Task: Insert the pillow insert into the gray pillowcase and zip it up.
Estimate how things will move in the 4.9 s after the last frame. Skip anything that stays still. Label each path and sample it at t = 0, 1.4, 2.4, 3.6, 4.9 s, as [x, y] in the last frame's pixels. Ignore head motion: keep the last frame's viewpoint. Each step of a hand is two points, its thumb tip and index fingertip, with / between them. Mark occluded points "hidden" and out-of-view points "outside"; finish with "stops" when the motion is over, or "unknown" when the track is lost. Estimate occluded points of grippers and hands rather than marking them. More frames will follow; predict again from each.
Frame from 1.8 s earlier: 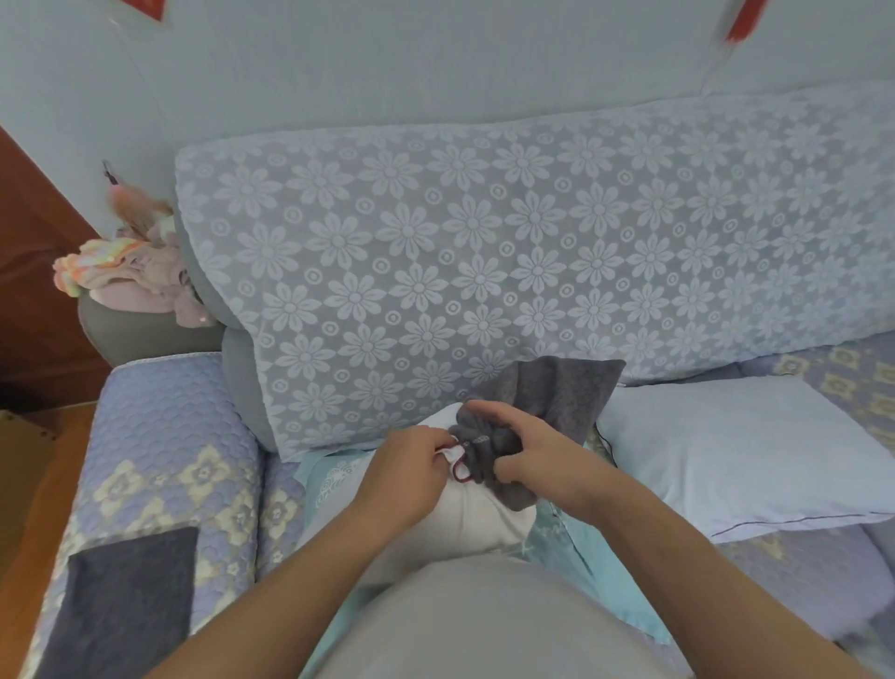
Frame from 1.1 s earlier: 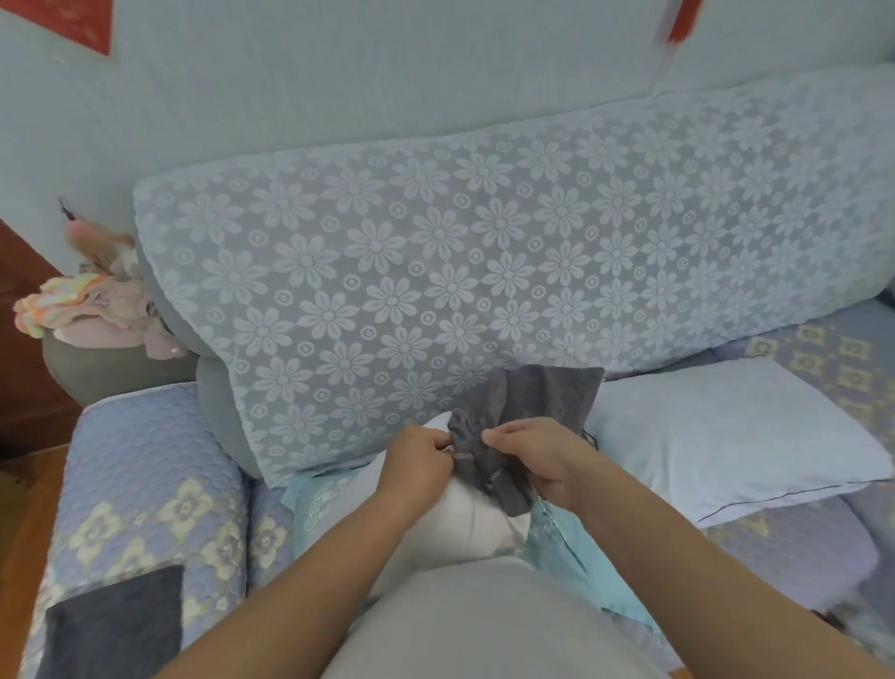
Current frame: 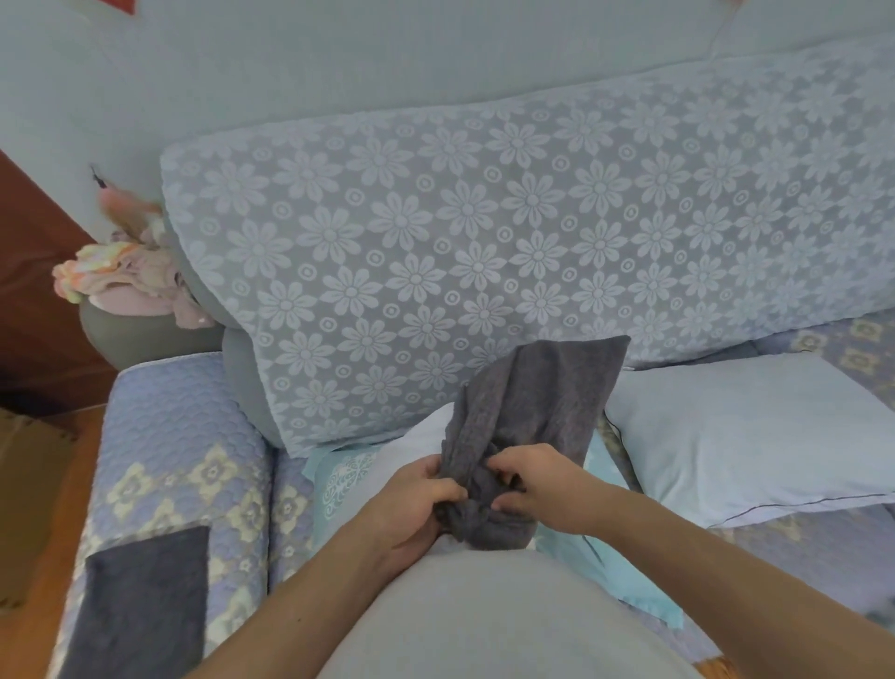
gray pillowcase: [529, 420] [556, 441] [524, 398] [590, 223] [470, 287]
white pillow insert with red piping: [399, 462] [343, 435] [413, 437] [550, 376] [460, 463]
left hand: [464, 501]/[480, 475] [420, 442]/[410, 418] [361, 328]/[369, 346] [507, 269]/[541, 286] [432, 335]/[417, 299]
right hand: [490, 500]/[491, 483] [448, 459]/[476, 455] [580, 353]/[586, 383] [615, 324]/[631, 297] [491, 380]/[484, 370]

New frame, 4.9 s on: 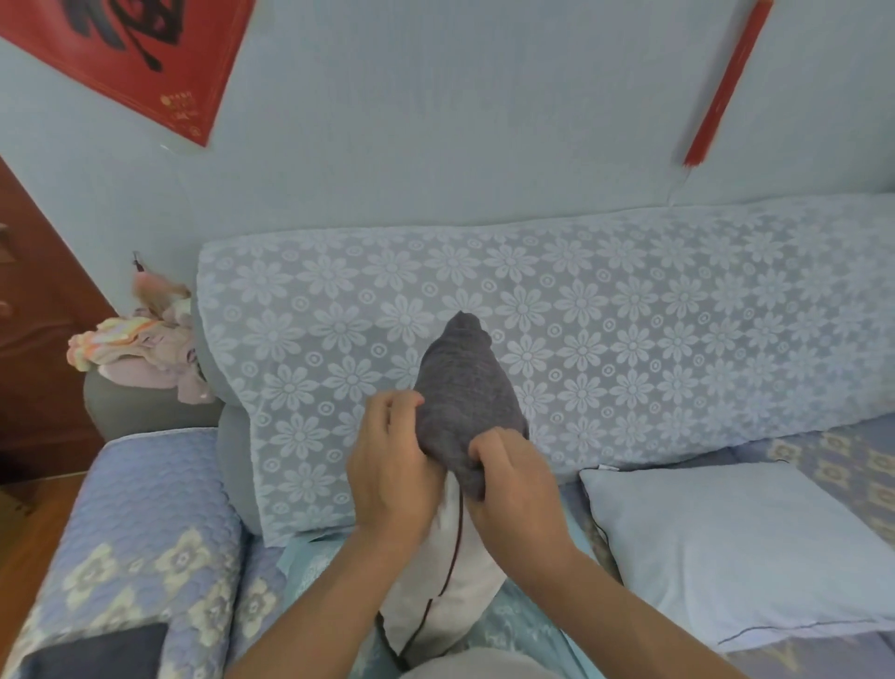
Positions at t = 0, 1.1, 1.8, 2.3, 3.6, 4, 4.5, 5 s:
gray pillowcase: [468, 392] [494, 255] [475, 596] [365, 578] outside outside [594, 642] outside
white pillow insert with red piping: [450, 560] [484, 449] [451, 502] [381, 654] [490, 635] [526, 641] [523, 617] [512, 614]
left hand: [431, 432]/[421, 400] [472, 314]/[463, 335] [349, 472]/[349, 482] [181, 670]/[199, 632] outside [427, 622]/[427, 652] [439, 660]/outside [397, 659]/outside
right hand: [483, 478]/[477, 468] [507, 284]/[507, 287] [523, 559]/[513, 536] [558, 600]/[559, 598] [635, 549]/[617, 553] [652, 572]/[649, 555] outside/[474, 656] [577, 610]/[591, 602]

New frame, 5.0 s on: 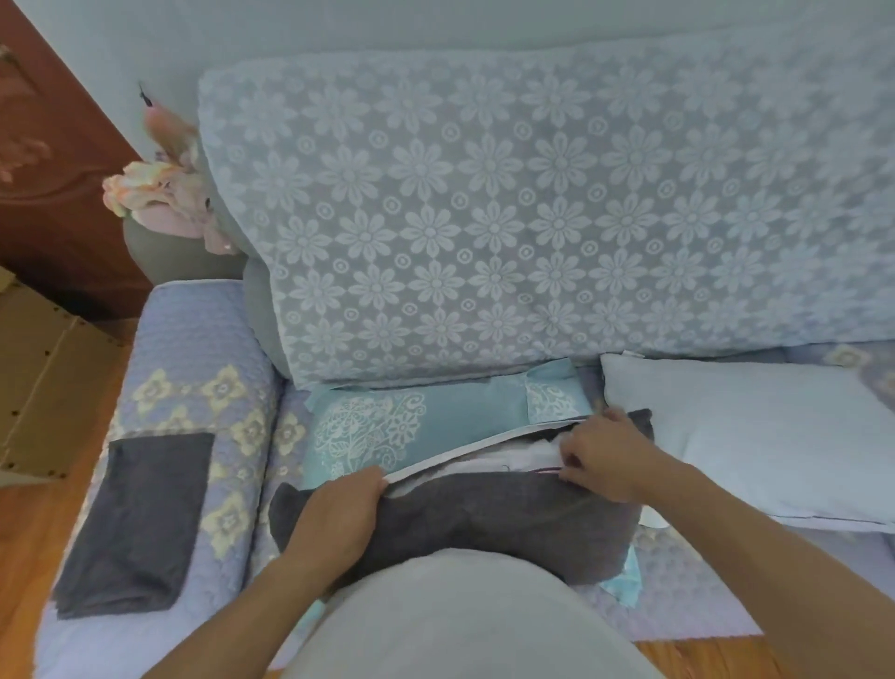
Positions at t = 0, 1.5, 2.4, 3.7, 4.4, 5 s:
gray pillowcase: [475, 518] [487, 494] [464, 477] [487, 466] [475, 468] [456, 469]
white pillow insert with red piping: [489, 461] [448, 452] [445, 449] [509, 414] [505, 401] [505, 417]
left hand: [378, 479]/[365, 503] [376, 384]/[393, 380] [346, 534]/[322, 503] [486, 442]/[499, 430] [517, 431]/[507, 444] [501, 396]/[512, 390]
right hand: [555, 467]/[572, 463] [576, 410]/[581, 361] [528, 437]/[536, 427] [530, 453]/[517, 432] [545, 442]/[529, 437] [553, 459]/[540, 453]

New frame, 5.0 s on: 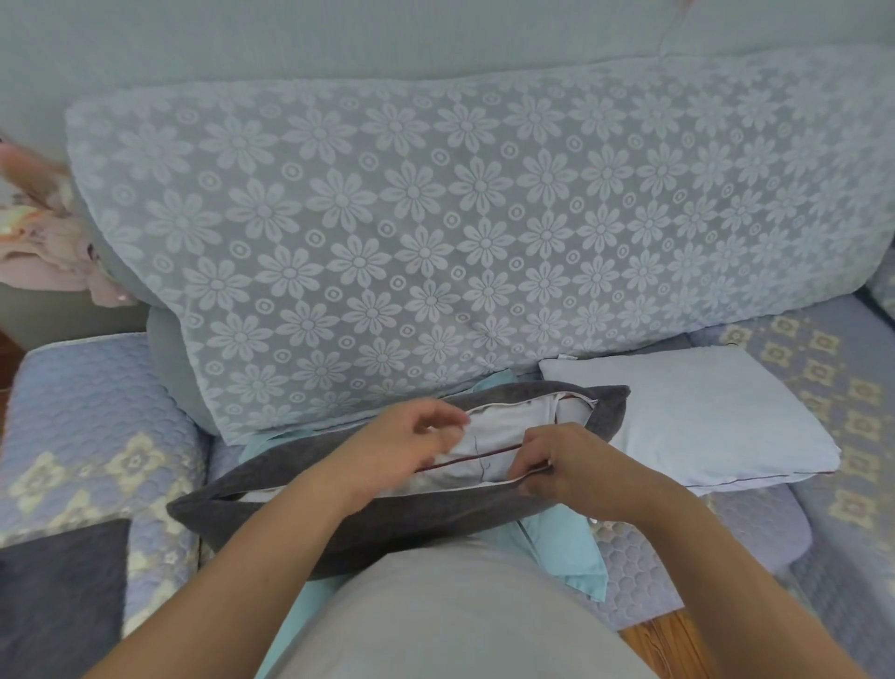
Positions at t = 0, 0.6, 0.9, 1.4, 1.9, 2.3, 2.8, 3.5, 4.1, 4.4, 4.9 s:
gray pillowcase: [427, 515] [373, 452] [470, 521] [486, 488] [475, 487] [481, 484] [477, 485] [487, 496] [462, 477] [452, 496] [451, 499]
white pillow insert with red piping: [468, 451] [483, 453] [514, 442] [448, 487] [187, 621] [230, 580] [223, 576] [320, 524] [309, 522] [294, 536] [295, 539]
left hand: [462, 430]/[471, 423] [479, 514]/[441, 527] [518, 473]/[509, 473] [520, 376]/[535, 390] [526, 362]/[515, 384] [493, 395]/[486, 413] [495, 415]/[490, 423] [502, 414]/[504, 424] [434, 414]/[434, 430] [442, 432]/[442, 440] [436, 432]/[434, 442]
right hand: [520, 485]/[507, 480] [583, 413]/[562, 405] [623, 412]/[613, 410] [565, 370]/[566, 381] [547, 361]/[548, 375] [588, 358]/[582, 367] [528, 420]/[513, 399] [525, 414]/[515, 411] [575, 404]/[574, 402] [465, 442]/[465, 437] [460, 442]/[466, 437]

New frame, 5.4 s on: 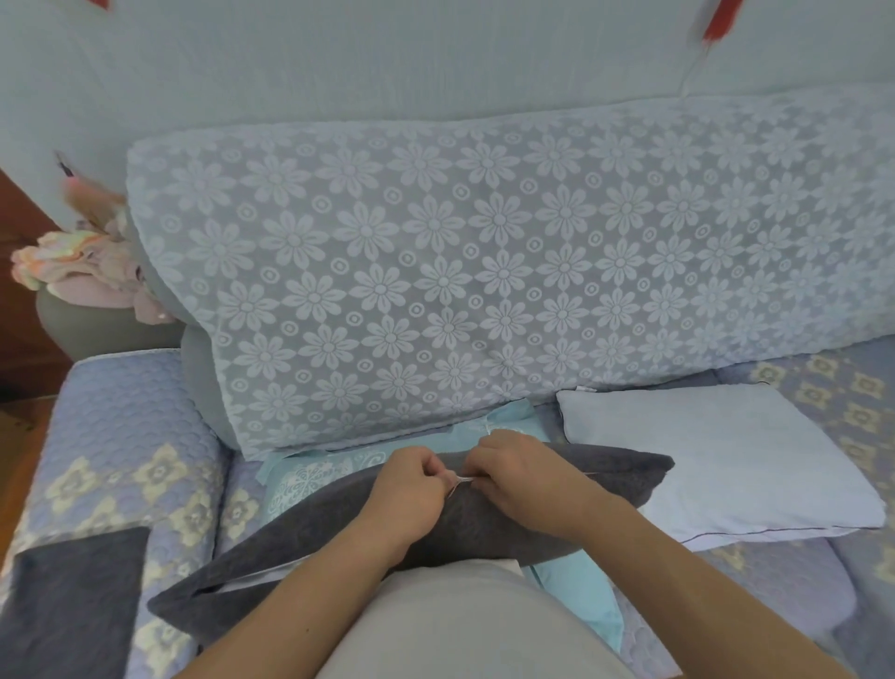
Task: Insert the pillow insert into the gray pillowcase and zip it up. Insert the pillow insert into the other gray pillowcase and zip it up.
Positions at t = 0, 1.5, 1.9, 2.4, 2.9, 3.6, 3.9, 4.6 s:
gray pillowcase: [454, 528] [483, 483] [418, 408] [384, 504] [335, 546] stops
white pillow insert with red piping: [727, 462] [727, 462] [727, 462] [727, 462] [727, 462] [756, 422] [765, 418] [413, 489]
left hand: [451, 470]/[446, 481] [383, 451]/[369, 462] [272, 472]/[250, 472] [384, 574]/[377, 582] [497, 556]/[492, 507] [511, 508]/[498, 495] [536, 509]/[525, 490] [285, 524]/[263, 470]
right hand: [476, 473]/[474, 474] [598, 439]/[592, 450] [531, 429]/[532, 451] [588, 620]/[584, 634] [696, 567]/[699, 567] [702, 492]/[692, 490] [783, 381]/[795, 396] [480, 511]/[490, 470]

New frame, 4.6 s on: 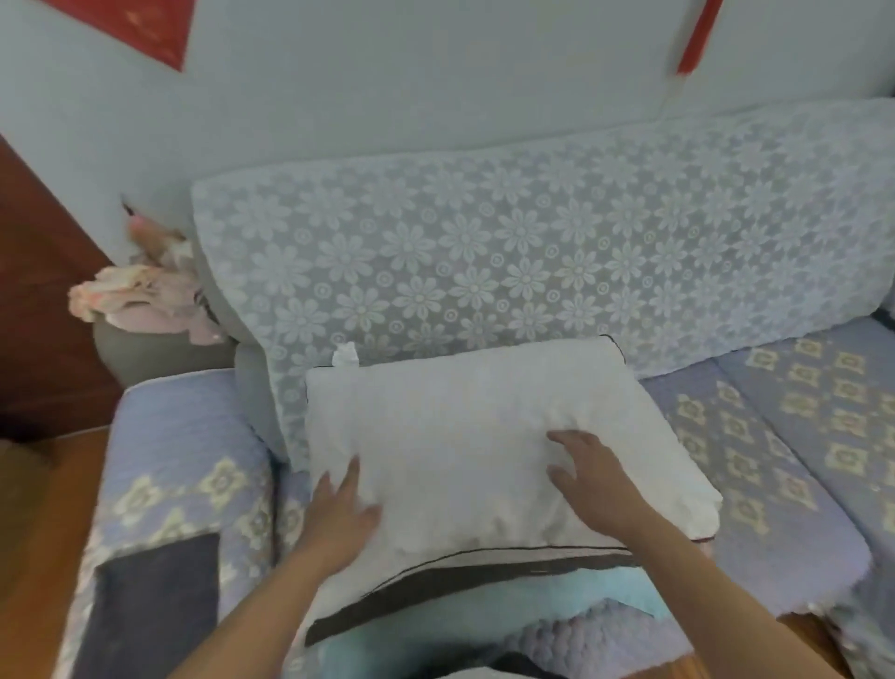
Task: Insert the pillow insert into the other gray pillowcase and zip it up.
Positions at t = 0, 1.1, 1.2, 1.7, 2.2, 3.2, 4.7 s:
white pillow insert with red piping: [489, 455] [473, 393] stops
gray pillowcase: [143, 629] [143, 629] [143, 629] [151, 637] [307, 604] [659, 555] [621, 516]
left hand: [374, 501]/[345, 457] outside outside outside/[141, 662] [221, 613]/[180, 557] [612, 562]/[561, 460] [343, 369]/[347, 372]
right hand: [551, 466]/[551, 435] [350, 552]/[339, 528] [349, 553]/[341, 530] [309, 599]/[296, 584] [253, 572]/[239, 567] [788, 535]/[729, 497] [832, 407]/[800, 409]

